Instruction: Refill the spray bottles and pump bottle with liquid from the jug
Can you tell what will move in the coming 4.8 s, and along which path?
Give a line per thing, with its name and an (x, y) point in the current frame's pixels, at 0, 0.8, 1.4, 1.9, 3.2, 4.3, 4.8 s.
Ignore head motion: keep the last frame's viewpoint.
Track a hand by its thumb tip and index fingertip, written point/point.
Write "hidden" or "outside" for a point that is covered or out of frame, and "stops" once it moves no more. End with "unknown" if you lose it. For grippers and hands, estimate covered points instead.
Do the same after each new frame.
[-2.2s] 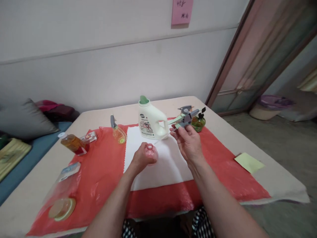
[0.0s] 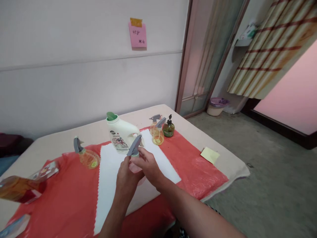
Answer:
pink translucent spray bottle: (135, 167) (133, 166) (160, 158) (170, 138) stops
gray trigger spray head: (135, 146) (135, 147) (160, 132) (175, 125) stops
yellow ribbed spray bottle: (89, 159) (89, 159) (89, 159) (89, 159) (99, 159) (115, 171) (127, 165)
gray spray head with pale yellow trigger: (78, 145) (78, 145) (78, 145) (78, 145) (66, 151) (74, 165) (52, 182)
left hand: (142, 169)/(135, 159) (141, 167)/(136, 157) (144, 166)/(133, 155) (138, 164)/(132, 158) (88, 151)/(86, 148) (86, 158)/(91, 164) (62, 167)/(70, 171)
right hand: (132, 158)/(133, 156) (131, 160)/(133, 154) (156, 140)/(156, 138) (171, 128)/(172, 128) (157, 136)/(158, 135) (118, 173)/(123, 157) (135, 173)/(132, 155)

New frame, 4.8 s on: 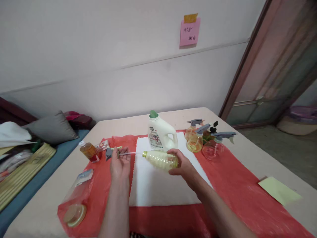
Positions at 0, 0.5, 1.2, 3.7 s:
yellow ribbed spray bottle: (162, 161) (172, 150) hidden (148, 171)
gray spray head with pale yellow trigger: (111, 153) (142, 153) (144, 155) (144, 155)
white jug with green spout: (161, 134) (161, 134) (161, 134) (203, 158)
left hand: (117, 146)/(121, 150) (142, 151)/(140, 153) unknown
right hand: (170, 171)/(168, 153) (180, 157)/(181, 146) (171, 154)/(170, 151) (196, 176)/(190, 154)

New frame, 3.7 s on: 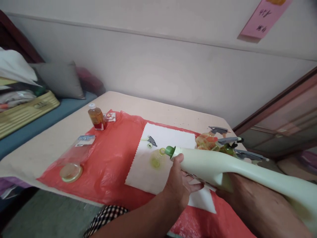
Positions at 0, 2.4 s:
left hand: (180, 155)/(190, 157) (178, 154)/(195, 151)
right hand: (216, 186)/(216, 162) (224, 176)/(215, 148)

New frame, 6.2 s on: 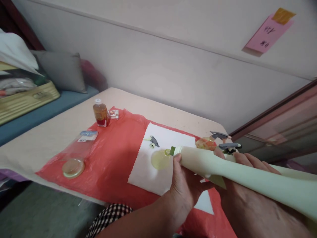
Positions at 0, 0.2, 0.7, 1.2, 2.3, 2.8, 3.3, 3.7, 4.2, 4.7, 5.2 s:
yellow ribbed spray bottle: (160, 159) (160, 159) (160, 159) (160, 159) (160, 159) (160, 159) (160, 159) (160, 159) (160, 157) (170, 160) (160, 167)
gray spray head with pale yellow trigger: (154, 141) (154, 141) (154, 141) (154, 141) (154, 141) (154, 141) (154, 141) (154, 141) (155, 141) (156, 116) (146, 109)
white jug with green spout: (233, 173) (229, 170) (228, 167) (228, 167) (235, 183) (188, 128) stops
left hand: (180, 154)/(203, 153) (178, 153)/(201, 152) (176, 150)/(203, 148) (174, 151)/(204, 148) (194, 155)/(198, 149) (147, 126)/(153, 127) (147, 123)/(151, 126) (160, 135)/(157, 130) (159, 143)/(156, 142) (152, 123)/(151, 120) (141, 119)/(143, 115)
right hand: (236, 180)/(216, 147) (233, 177)/(217, 147) (229, 173)/(213, 141) (226, 174)/(207, 143) (223, 188)/(242, 166) (187, 130)/(192, 127) (182, 141)/(184, 139) (172, 163)/(173, 149) (158, 168)/(163, 150) (169, 171)/(171, 151) (161, 183)/(162, 159)

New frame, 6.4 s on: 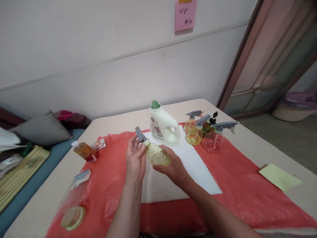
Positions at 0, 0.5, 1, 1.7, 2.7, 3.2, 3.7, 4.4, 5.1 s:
yellow ribbed spray bottle: (158, 155) (156, 165) (154, 166) (155, 167) (156, 166) (155, 163) (154, 166) (158, 155) (155, 163)
gray spray head with pale yellow trigger: (140, 135) (142, 134) (139, 134) (136, 138) (135, 137) (136, 137) (133, 141) (139, 137) (131, 143)
left hand: (145, 143)/(138, 136) (141, 142)/(139, 138) (142, 141)/(140, 141) (142, 141)/(141, 142) (142, 140)/(147, 142) (142, 140)/(146, 141) (144, 141)/(147, 143) (161, 154)/(152, 140) (146, 142)/(150, 141)
right hand: (154, 166)/(159, 147) (154, 167)/(153, 154) (152, 166)/(153, 159) (155, 163)/(152, 160) (157, 160)/(153, 160) (151, 167)/(154, 153) (150, 172)/(154, 155) (155, 164)/(161, 148) (151, 174)/(155, 153)

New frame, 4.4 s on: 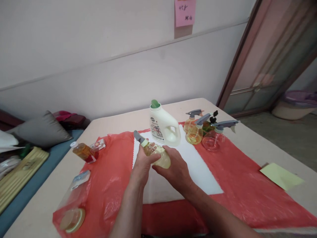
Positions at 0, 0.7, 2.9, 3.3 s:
yellow ribbed spray bottle: (158, 155) (155, 163) hidden (201, 147)
gray spray head with pale yellow trigger: (139, 137) (130, 143) hidden (213, 133)
left hand: (161, 154)/(152, 140) (145, 143)/(150, 141) (160, 152)/(158, 149) (158, 152)/(157, 148)
right hand: (155, 164)/(161, 148) (151, 174)/(155, 154) unknown

